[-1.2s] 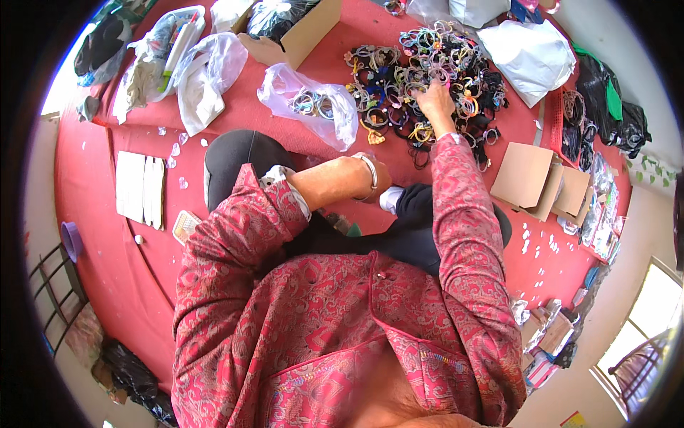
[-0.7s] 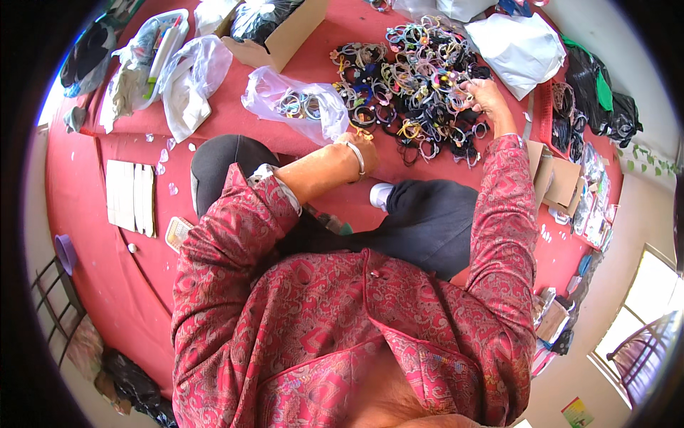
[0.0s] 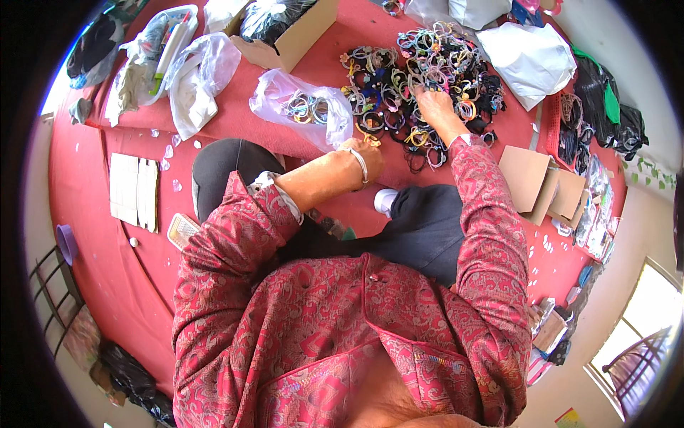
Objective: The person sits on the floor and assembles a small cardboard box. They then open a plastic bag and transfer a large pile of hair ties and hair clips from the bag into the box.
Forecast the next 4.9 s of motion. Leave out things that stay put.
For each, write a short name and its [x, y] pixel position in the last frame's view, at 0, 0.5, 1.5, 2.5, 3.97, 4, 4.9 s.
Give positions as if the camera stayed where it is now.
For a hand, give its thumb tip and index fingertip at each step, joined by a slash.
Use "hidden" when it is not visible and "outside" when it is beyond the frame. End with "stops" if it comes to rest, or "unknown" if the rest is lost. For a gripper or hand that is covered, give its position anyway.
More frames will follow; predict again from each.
bunch of yellow hair ties: hidden hidden [432, 93] [465, 87] [280, 121] stops
bunch of pale pastel hair ties: [421, 89] [462, 81] hidden hidden hidden hidden hidden
left hand: [380, 171]/[377, 168] [368, 174]/[364, 171] [366, 175]/[364, 169] [367, 176]/[365, 170] [386, 183]/[393, 172] [386, 183]/[392, 172] [354, 183]/[352, 173]
right hand: [425, 97]/[423, 90] [465, 79]/[462, 78] [437, 100]/[432, 92] [469, 84]/[463, 76] [331, 88]/[323, 87] [339, 84]/[329, 85] [405, 97]/[404, 96]

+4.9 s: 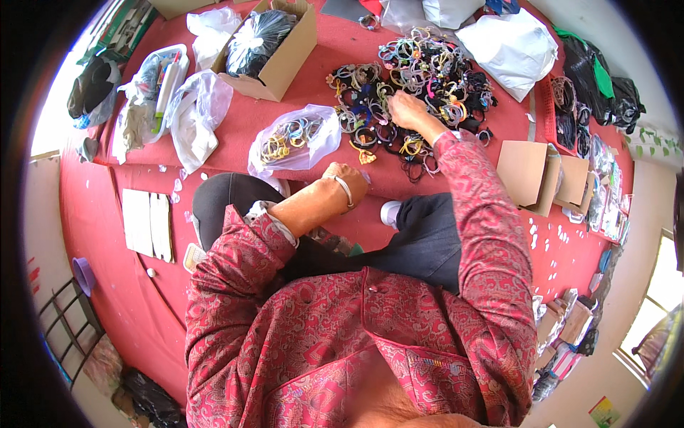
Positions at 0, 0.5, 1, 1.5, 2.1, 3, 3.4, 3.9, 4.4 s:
bunch of lavender hair ties: hidden [404, 131] [404, 131] [404, 131] [404, 131] [400, 131] [419, 115] [436, 106] [421, 102]
right hand: [393, 108]/[393, 107] [443, 96]/[442, 95] [409, 97]/[421, 97] [468, 89]/[463, 99] [417, 102]/[413, 99] [408, 126]/[412, 123] [424, 113]/[427, 110] [443, 102]/[436, 104] [423, 101]/[417, 102]

